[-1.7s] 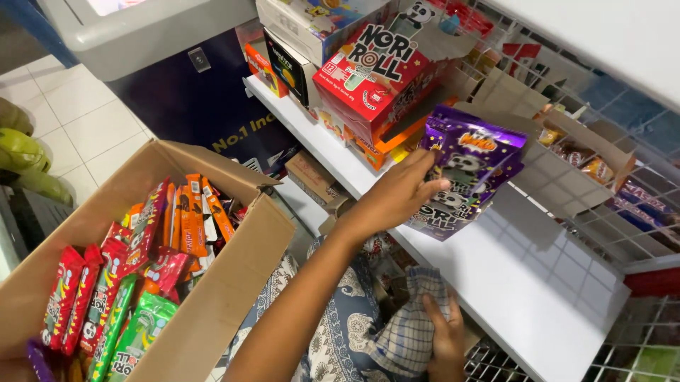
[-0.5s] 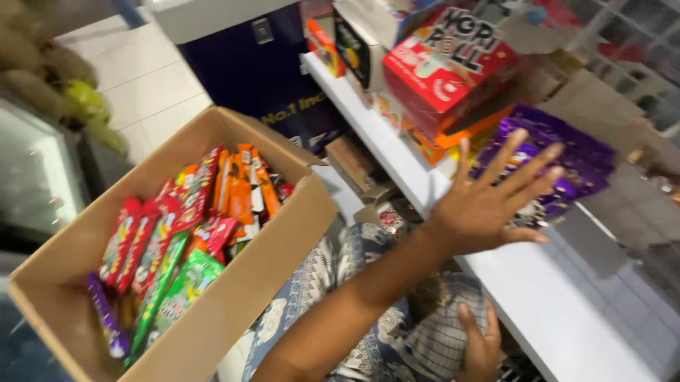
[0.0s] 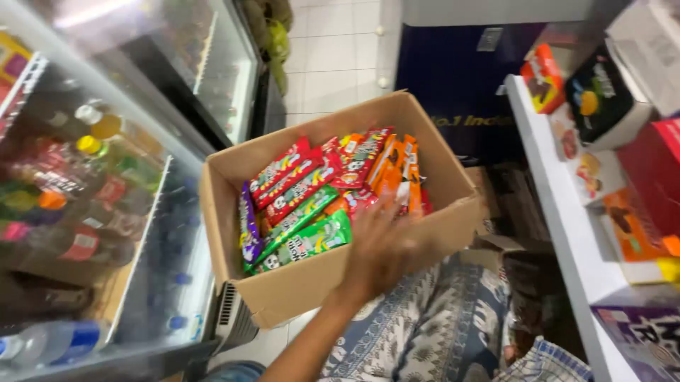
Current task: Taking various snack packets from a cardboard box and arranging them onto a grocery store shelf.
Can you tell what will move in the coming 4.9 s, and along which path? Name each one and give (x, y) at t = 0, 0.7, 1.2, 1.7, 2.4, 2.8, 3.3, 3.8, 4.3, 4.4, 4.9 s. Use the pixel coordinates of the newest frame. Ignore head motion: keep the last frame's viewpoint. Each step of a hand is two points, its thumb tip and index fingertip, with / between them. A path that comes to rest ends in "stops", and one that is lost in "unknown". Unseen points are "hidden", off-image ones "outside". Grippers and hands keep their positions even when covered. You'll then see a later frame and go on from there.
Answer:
checkered cleaning cloth: (493, 380) (450, 332) (467, 266) (423, 308) (479, 308) (392, 339) (458, 305) (494, 302) (419, 349) (409, 373) (444, 338)
purple Nori Roll packet: (249, 225) (233, 198) (426, 285) (428, 282) (447, 301) (435, 282) (440, 291) (435, 307) (426, 264) (430, 255) (423, 262)
left hand: (410, 244)/(416, 216) (240, 225)/(228, 196) (384, 321)/(415, 279) (404, 276)/(422, 267) (425, 298)/(445, 282) (414, 283)/(437, 267) (423, 290)/(442, 275) (428, 305)/(446, 292) (408, 267)/(416, 241) (407, 267)/(403, 232) (409, 272)/(413, 248)

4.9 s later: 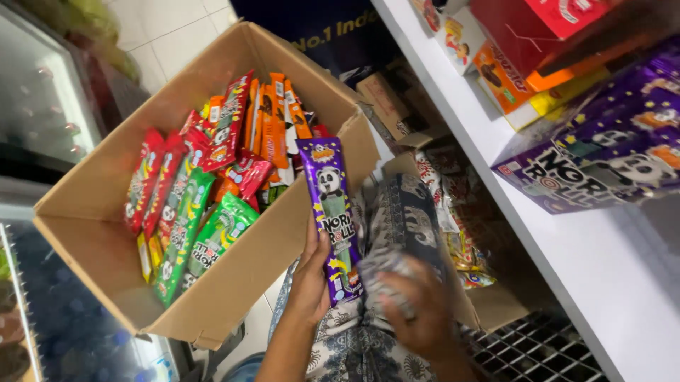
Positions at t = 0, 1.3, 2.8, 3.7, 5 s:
checkered cleaning cloth: (385, 278) (362, 269) (356, 307) (429, 194) (379, 227)
purple Nori Roll packet: (333, 220) (351, 220) (358, 237) (375, 256) (365, 234)
left hand: (327, 234)/(326, 206) (334, 246)/(336, 215) (338, 240)/(352, 215) (358, 258)/(371, 230) (353, 240)/(364, 211)
right hand: (378, 294)/(378, 274) (350, 309)/(357, 279) (353, 314)/(343, 305) (413, 225)/(408, 201) (374, 260)/(364, 249)

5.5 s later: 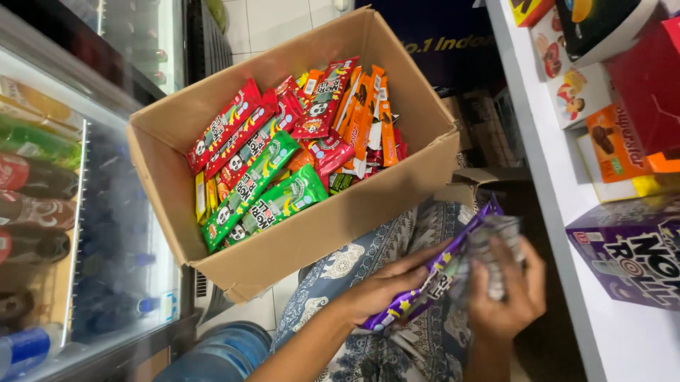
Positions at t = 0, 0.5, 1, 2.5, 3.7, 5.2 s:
checkered cleaning cloth: (491, 253) (410, 314) (391, 324) (382, 339) (526, 345) (517, 341)
purple Nori Roll packet: (433, 271) (430, 263) (429, 258) (389, 246) outside outside
left hand: (427, 273)/(446, 248) (415, 261)/(429, 237) (409, 253)/(415, 219) (378, 238)/(377, 199) outside outside
right hand: (478, 263)/(492, 248) (410, 313)/(410, 304) (393, 336)/(390, 327) (385, 346)/(391, 329) (524, 343)/(558, 334) (516, 341)/(550, 334)

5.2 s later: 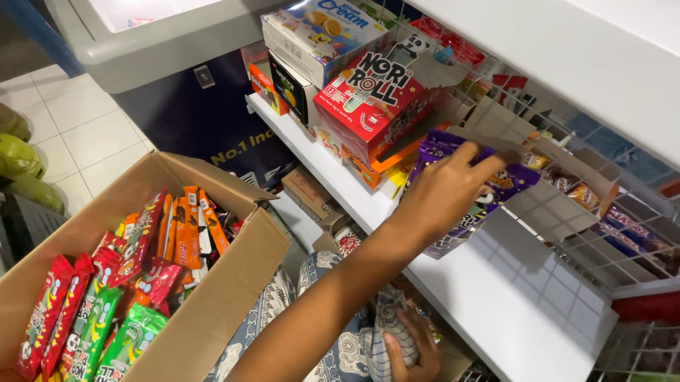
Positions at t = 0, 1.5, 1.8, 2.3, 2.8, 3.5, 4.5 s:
checkered cleaning cloth: (387, 334) (353, 296) (338, 301) (299, 321) (256, 328) (277, 270) (324, 367)
purple Nori Roll packet: (478, 193) hidden hidden hidden hidden (451, 246) (451, 246)
green Nori Roll packet: (93, 334) (110, 349) (99, 341) (81, 364) (255, 334) (281, 345) (235, 331)
left hand: (483, 181)/(508, 155) outside/(63, 363) (100, 378)/(66, 352) (86, 367)/(46, 360) (229, 345)/(250, 317) (259, 342)/(279, 320) (207, 320)/(207, 294)
right hand: (387, 335)/(402, 313) (366, 316)/(362, 295) (349, 316)/(344, 297) (302, 335)/(299, 310) (262, 342)/(246, 328) (279, 286)/(269, 265) outside/(308, 381)

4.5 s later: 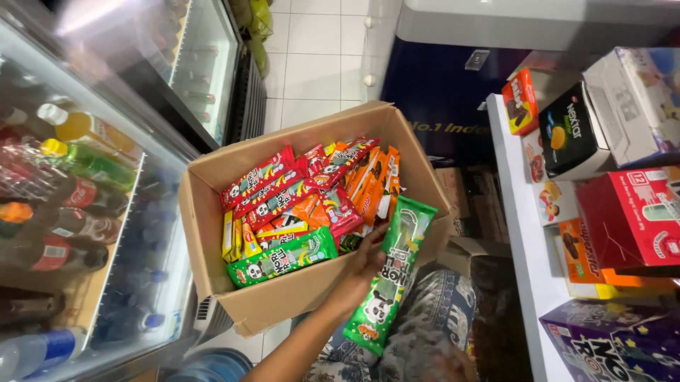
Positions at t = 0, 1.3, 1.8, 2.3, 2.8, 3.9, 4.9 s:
checkered cleaning cloth: (425, 350) (419, 312) (436, 343) (401, 347) (446, 340) outside outside
green Nori Roll packet: (390, 274) (419, 296) (448, 329) (446, 294) (482, 314) outside outside
left hand: (385, 254)/(387, 229) (409, 281)/(419, 255) (430, 298)/(442, 285) (420, 264)/(432, 254) (453, 290)/(464, 266) (649, 321)/(664, 315) outside
right hand: (409, 366)/(407, 350) (404, 328)/(406, 324) (423, 356)/(442, 347) (383, 360)/(395, 342) (424, 344)/(441, 327) outside outside

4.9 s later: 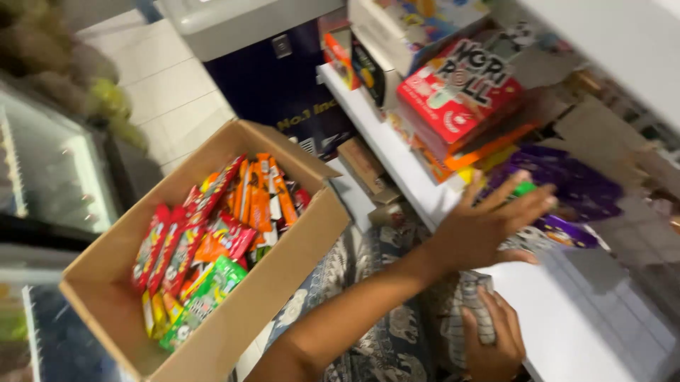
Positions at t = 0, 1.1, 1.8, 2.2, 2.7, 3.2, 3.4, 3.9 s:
checkered cleaning cloth: (471, 313) (317, 331) (310, 350) (333, 294) (361, 252) (360, 268) (349, 276) (363, 255)
green Nori Roll packet: (521, 193) (460, 220) stops
green Nori Roll packet: (204, 303) (275, 309) (314, 299) (324, 311) (336, 315) (330, 302) (325, 300) (333, 314)
left hand: (532, 264)/(548, 200) (261, 280)/(254, 285) (285, 263)/(321, 261) (304, 270)/(339, 268) (325, 270)/(341, 261) (309, 259)/(344, 253) (305, 258)/(330, 242) (328, 272)/(342, 260)
right hand: (464, 309)/(480, 291) (322, 349)/(308, 334) (315, 369)/(303, 361) (329, 309)/(318, 292) (353, 271)/(354, 247) (356, 285)/(351, 264) (346, 293)/(339, 275) (357, 265)/(356, 246)

